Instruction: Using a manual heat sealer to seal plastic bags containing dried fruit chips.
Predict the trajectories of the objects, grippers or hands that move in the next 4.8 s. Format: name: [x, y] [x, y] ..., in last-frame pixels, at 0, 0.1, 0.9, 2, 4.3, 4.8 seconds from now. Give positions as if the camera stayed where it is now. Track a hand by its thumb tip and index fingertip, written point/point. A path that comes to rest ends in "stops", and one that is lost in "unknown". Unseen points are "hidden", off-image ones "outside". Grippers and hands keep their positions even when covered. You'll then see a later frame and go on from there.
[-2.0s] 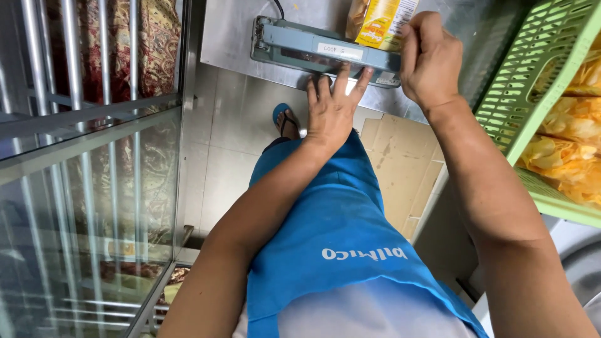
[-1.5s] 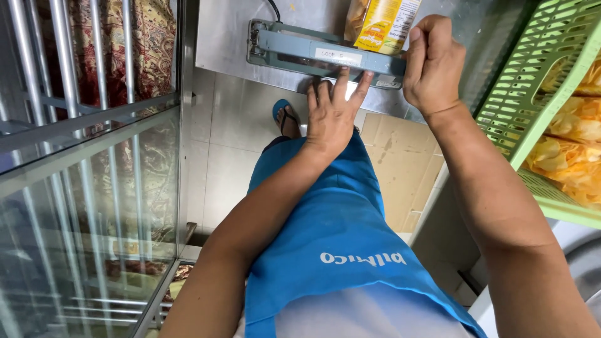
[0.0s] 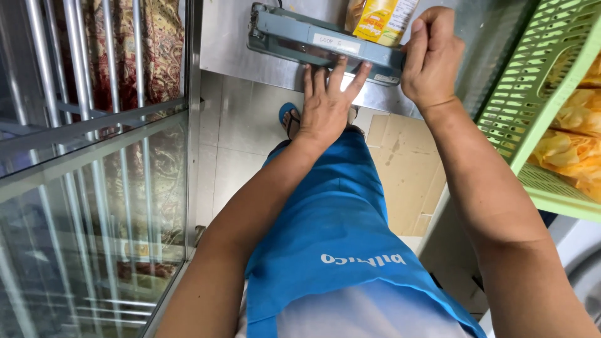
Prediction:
blue-grey heat sealer lever arm: [333, 42] [335, 42] [161, 1] [168, 8] stops
clear chip bag with yellow label: [380, 19] [380, 19] [380, 19] [389, 9] hidden hidden
left hand: [341, 94]/[366, 65] [341, 93]/[367, 65] [338, 93]/[353, 75] [401, 14]/outside unknown
right hand: [421, 23]/[419, 29] [422, 23]/[419, 30] [141, 40]/outside [387, 75]/[381, 59] [311, 120]/[307, 111] [319, 126]/[315, 117]

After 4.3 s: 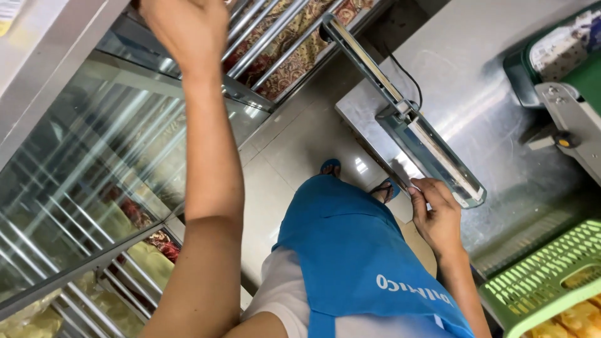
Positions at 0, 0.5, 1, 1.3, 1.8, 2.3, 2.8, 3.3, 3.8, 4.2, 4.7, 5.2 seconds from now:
right hand: [411, 189]/[411, 182] [416, 198]/[417, 190] [591, 279]/[593, 271] outside outside outside outside outside outside outside outside outside

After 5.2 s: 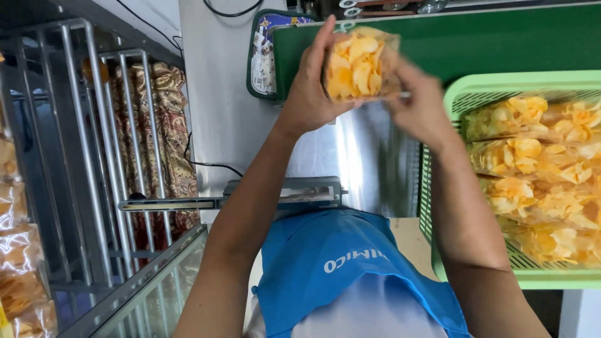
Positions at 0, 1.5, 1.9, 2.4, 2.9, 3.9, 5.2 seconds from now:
clear chip bag with yellow label: [359, 66] [348, 50] [354, 53] [350, 53] [353, 59] [356, 45] [353, 85]
left hand: [365, 101]/[333, 21] [346, 62]/[344, 51] [342, 54]/[342, 44] [344, 73]/[338, 61] [338, 61]/[336, 56] [346, 51]/[348, 49] [345, 71]/[344, 73]
right hand: [377, 88]/[390, 39] [365, 63]/[365, 46] [367, 54]/[366, 44] [370, 73]/[369, 69] [360, 69]/[385, 64] [367, 48]/[371, 45] [368, 81]/[372, 75]

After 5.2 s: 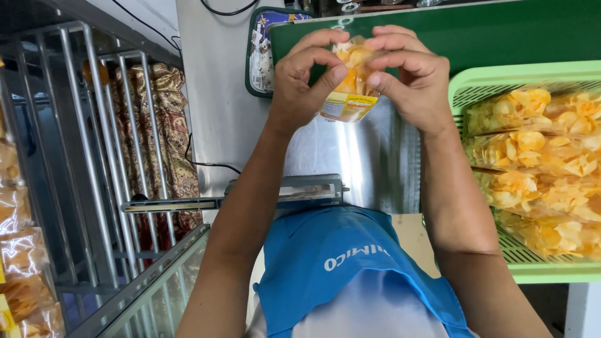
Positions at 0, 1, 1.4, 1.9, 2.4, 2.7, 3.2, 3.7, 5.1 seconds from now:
clear chip bag with yellow label: [351, 80] [358, 78] [358, 77] [356, 80] [352, 80] [355, 78] [345, 81] [336, 81] [342, 76]
left hand: [343, 66]/[342, 68] [358, 53]/[343, 27] [348, 48]/[343, 36] [350, 45]/[332, 36] [350, 57]/[351, 56] [351, 54]/[350, 56] [338, 52]/[341, 50] [328, 41]/[333, 46] [343, 54]/[337, 21]
right hand: [367, 75]/[370, 69] [374, 57]/[376, 55] [377, 58]/[379, 55] [372, 50]/[374, 51] [375, 52]/[376, 55] [376, 54]/[377, 52] [366, 70]/[370, 36] [357, 47]/[358, 49] [357, 50]/[374, 16]

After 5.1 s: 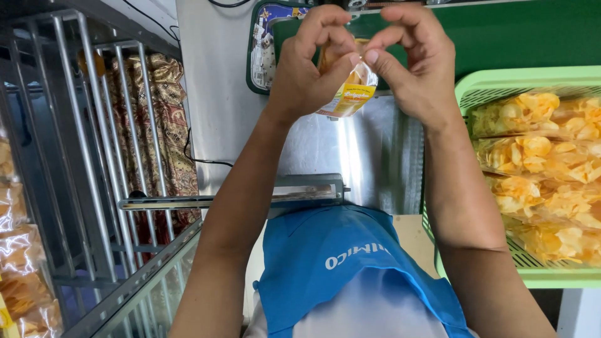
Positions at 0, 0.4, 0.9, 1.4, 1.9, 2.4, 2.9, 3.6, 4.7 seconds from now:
clear chip bag with yellow label: [349, 79] [349, 77] [355, 73] [354, 71] [354, 71] [359, 60] [357, 67] [361, 89] [303, 170]
left hand: [352, 56]/[346, 21] [322, 60]/[343, 7] [349, 41]/[338, 24] [336, 38]/[334, 27] [339, 42]/[343, 43] [348, 49]/[342, 52] [344, 43]/[345, 46] [348, 68]/[353, 69] [293, 186]/[294, 186]
right hand: [365, 51]/[386, 17] [371, 49]/[387, 23] [372, 42]/[395, 23] [375, 38]/[400, 17] [369, 42]/[375, 39] [375, 41]/[379, 40] [383, 43]/[380, 39] [387, 59]/[385, 61] [319, 189]/[314, 191]

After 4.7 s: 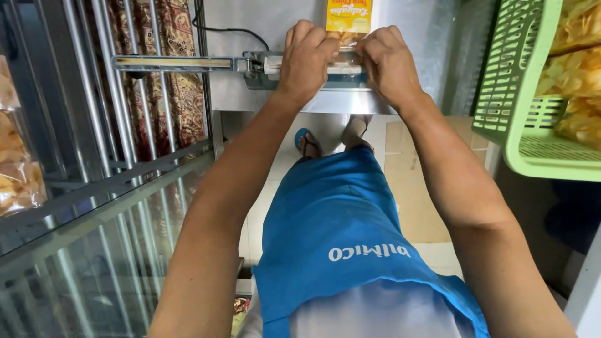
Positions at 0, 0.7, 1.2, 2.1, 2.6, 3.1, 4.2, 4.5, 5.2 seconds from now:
blue-grey heat sealer lever arm: [180, 64] [180, 64] [180, 64] [180, 64] hidden hidden [311, 62] stops
clear chip bag with yellow label: [348, 21] [336, 43] [335, 45] [334, 42] [337, 31] [336, 32] [337, 27] [339, 28] [343, 29]
left hand: [332, 49]/[334, 48] [308, 66]/[319, 69] [316, 80]/[323, 70] [329, 106]/[339, 71] [333, 104]/[337, 79] [322, 108]/[340, 71] [332, 109]/[340, 74] [331, 108]/[340, 74] [338, 106]/[344, 75]
right hand: [366, 51]/[359, 52] [347, 67]/[345, 64] [345, 70]/[342, 66] [342, 79]/[339, 71] unknown

